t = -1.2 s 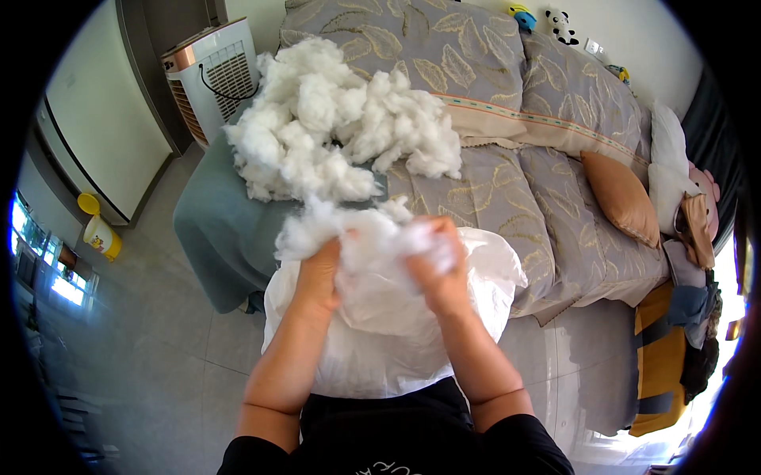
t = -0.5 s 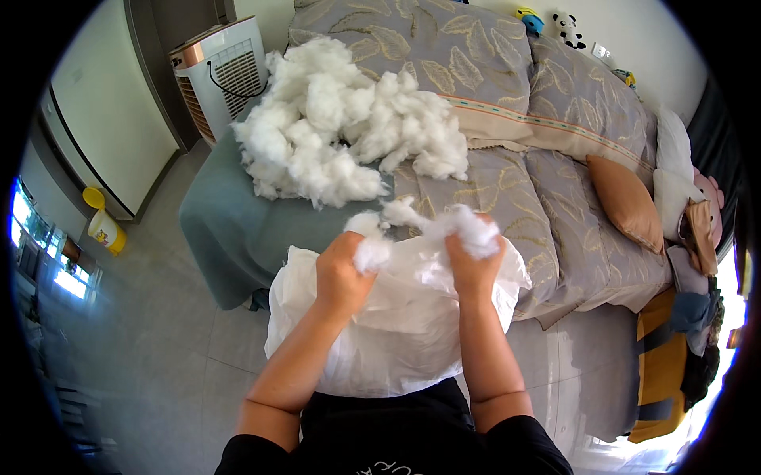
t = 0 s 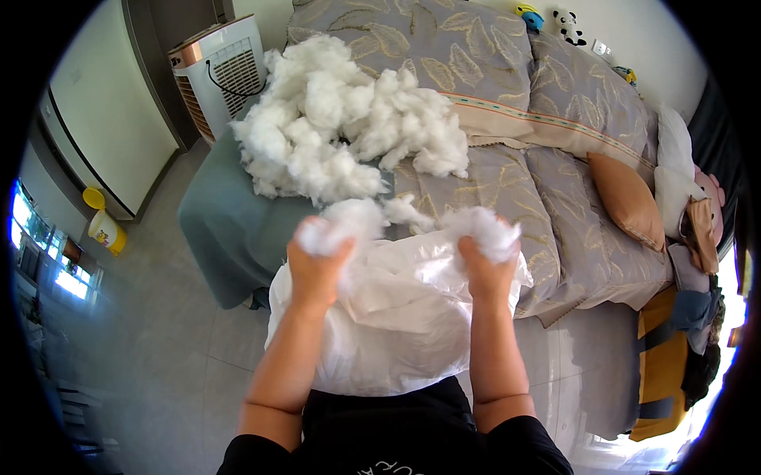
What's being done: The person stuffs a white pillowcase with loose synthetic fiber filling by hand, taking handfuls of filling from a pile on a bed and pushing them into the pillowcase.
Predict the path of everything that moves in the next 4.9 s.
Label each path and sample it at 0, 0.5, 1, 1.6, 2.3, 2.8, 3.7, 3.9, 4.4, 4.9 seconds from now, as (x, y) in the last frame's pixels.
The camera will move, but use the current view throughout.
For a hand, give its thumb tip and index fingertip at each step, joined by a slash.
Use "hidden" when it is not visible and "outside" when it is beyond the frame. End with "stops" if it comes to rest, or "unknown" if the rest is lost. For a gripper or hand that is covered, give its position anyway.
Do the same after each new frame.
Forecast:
handful of white fiber filling: (404, 234) (395, 254) (394, 247) (388, 248) (398, 256) (404, 254) (390, 252) (398, 271) (381, 269) (423, 313)
left hand: (348, 238)/(335, 229) (352, 231)/(353, 225) (358, 241)/(352, 223) (381, 246)/(381, 233) (370, 244)/(369, 227) (383, 245)/(383, 228) (352, 225)/(354, 218) (387, 254)/(394, 240) (380, 284)/(381, 248) (407, 330)/(424, 292)
right hand: (455, 239)/(471, 220) (427, 252)/(442, 240) (448, 239)/(459, 220) (387, 283)/(388, 236) (420, 260)/(425, 243) (419, 260)/(431, 236) (401, 284)/(411, 250) (398, 285)/(398, 265) (379, 319)/(390, 254) (449, 372)/(445, 367)

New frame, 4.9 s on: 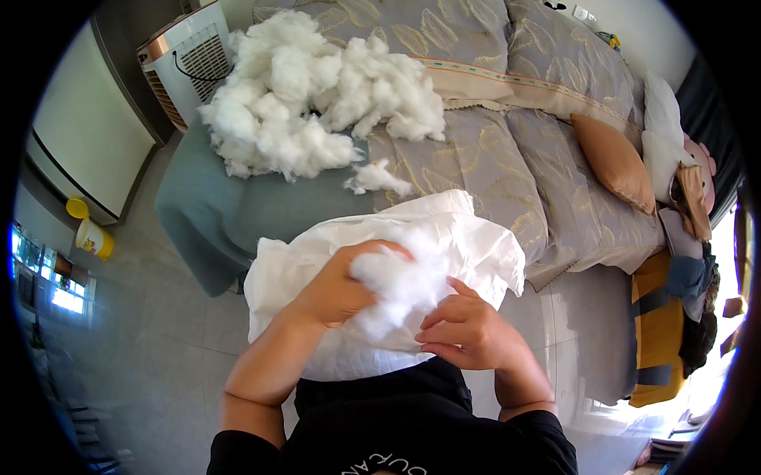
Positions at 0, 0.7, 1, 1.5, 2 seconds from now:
handful of white fiber filling: (398, 280) (398, 265) (415, 259) hidden hidden
white pillowcase: (378, 297) (384, 303) (378, 294) (393, 267) (407, 269)
left hand: (383, 300)/(399, 258) (380, 280)/(400, 249) (395, 280)/(413, 248) (436, 284)/(454, 242) (394, 231)/(400, 192)
right hand: (434, 343)/(429, 338) (453, 253)/(454, 246) (441, 235)/(431, 241) (441, 280)/(441, 255) (433, 279)/(452, 238)

